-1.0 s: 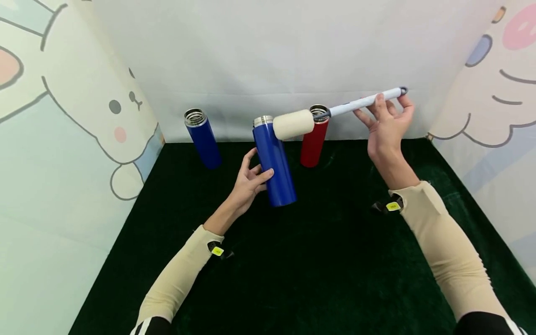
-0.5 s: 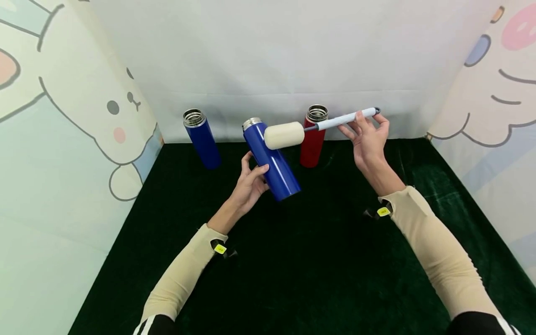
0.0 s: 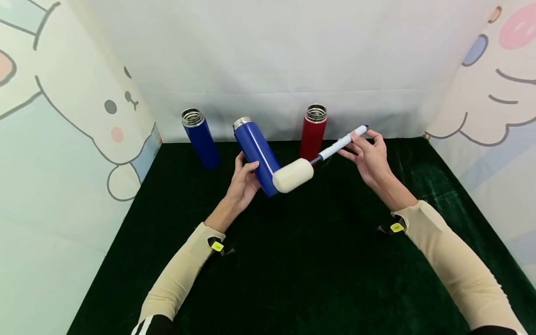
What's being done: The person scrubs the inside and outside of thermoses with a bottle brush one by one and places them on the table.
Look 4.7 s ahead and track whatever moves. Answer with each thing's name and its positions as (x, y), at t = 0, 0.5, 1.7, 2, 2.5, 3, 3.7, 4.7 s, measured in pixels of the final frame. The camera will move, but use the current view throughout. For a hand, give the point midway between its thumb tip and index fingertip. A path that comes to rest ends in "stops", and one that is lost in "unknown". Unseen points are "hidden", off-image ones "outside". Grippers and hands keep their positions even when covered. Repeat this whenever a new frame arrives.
blue thermos: (258, 157) (265, 160) (271, 167) (266, 164) (264, 163) (275, 170) stops
sponge bottle brush with light blue handle: (323, 155) (322, 154) (317, 137) (321, 152) (325, 170) (321, 156) (321, 141) (323, 137)
left hand: (251, 154) (257, 156) (258, 166) (253, 163) (255, 163) (265, 168) (266, 172) (260, 169)
right hand: (360, 129) (355, 131) (355, 128) (353, 138) (353, 152) (350, 144) (354, 131) (361, 126)

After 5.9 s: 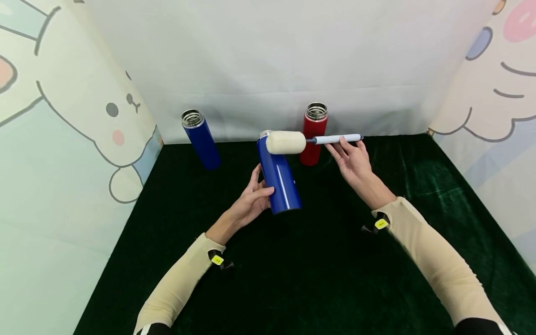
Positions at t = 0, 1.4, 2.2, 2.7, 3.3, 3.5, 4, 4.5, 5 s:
blue thermos: (279, 173) (265, 170) (272, 178) (262, 172) (259, 171) (265, 171) (274, 177) (262, 170) (260, 165)
sponge bottle brush with light blue handle: (317, 140) (321, 166) (309, 130) (311, 157) (320, 180) (317, 171) (312, 137) (310, 159) (321, 172)
left hand: (267, 172) (260, 169) (262, 175) (250, 170) (249, 170) (251, 169) (258, 176) (250, 171) (250, 168)
right hand: (353, 134) (349, 149) (346, 124) (342, 144) (349, 164) (344, 156) (341, 134) (337, 152) (342, 158)

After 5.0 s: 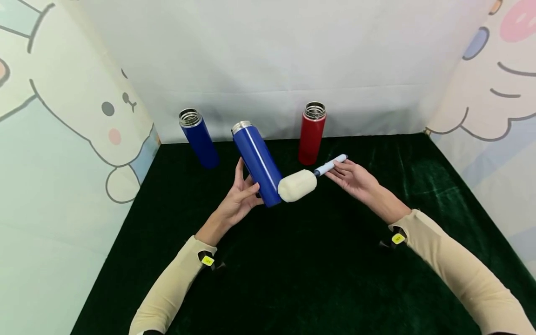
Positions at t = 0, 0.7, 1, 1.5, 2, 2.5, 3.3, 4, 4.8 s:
blue thermos: (258, 165) (267, 167) (269, 173) (263, 172) (257, 164) (253, 158) stops
sponge bottle brush with light blue handle: (319, 171) (308, 136) (310, 126) (311, 143) (318, 166) (331, 162) (332, 160) (322, 170) (331, 163)
left hand: (248, 167) (257, 170) (257, 176) (253, 173) (246, 166) (241, 159) (239, 155) stops
right hand: (340, 157) (336, 129) (337, 121) (338, 136) (345, 154) (366, 143) (376, 138) (359, 144) (369, 137)

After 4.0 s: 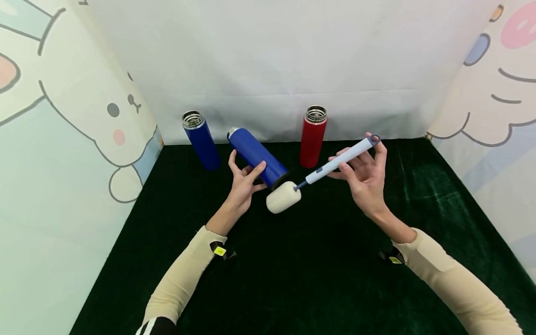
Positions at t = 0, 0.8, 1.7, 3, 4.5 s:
blue thermos: (258, 159) (254, 159) (254, 156) (246, 145) (244, 138)
sponge bottle brush with light blue handle: (322, 172) (330, 165) (331, 169) (349, 167) (371, 165)
right hand: (358, 147) (368, 141) (369, 146) (388, 147) (413, 145)

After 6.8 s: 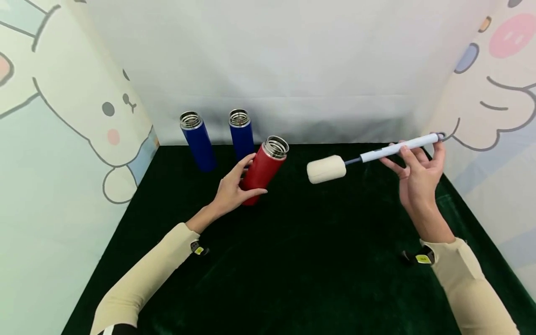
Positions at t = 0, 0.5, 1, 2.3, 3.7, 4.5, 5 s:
sponge bottle brush with light blue handle: (375, 154) (362, 130) (351, 127) (333, 136) (324, 145) (302, 143) (302, 144)
red thermos: (263, 170) (264, 173) (267, 173) (277, 171) (277, 174) (281, 164) (276, 170)
left hand: (260, 172) (259, 179) (263, 180) (270, 178) (272, 181) (277, 172) (271, 177)
right hand: (423, 137) (412, 111) (399, 97) (369, 107) (359, 116) (319, 122) (336, 105)

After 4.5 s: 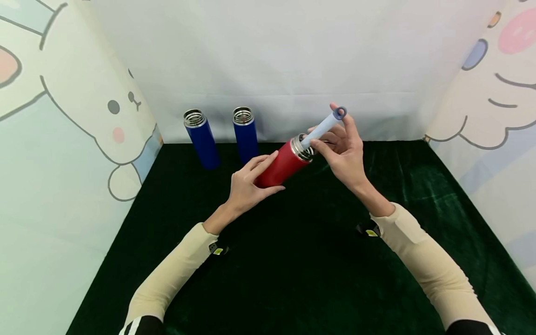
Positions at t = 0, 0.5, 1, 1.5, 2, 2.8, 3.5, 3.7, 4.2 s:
sponge bottle brush with light blue handle: (307, 141) (306, 142) (321, 130) (335, 122) (329, 120) (323, 133) (304, 150) (306, 148) (314, 137)
red thermos: (285, 163) (280, 169) (269, 170) (268, 165) (268, 172) (277, 178) (287, 173) (287, 172) (278, 169)
left hand: (280, 171) (274, 175) (263, 176) (265, 173) (266, 178) (274, 184) (284, 179) (285, 178) (274, 177)
right hand: (324, 120) (341, 103) (364, 94) (384, 84) (371, 87) (361, 97) (318, 131) (320, 129) (352, 104)

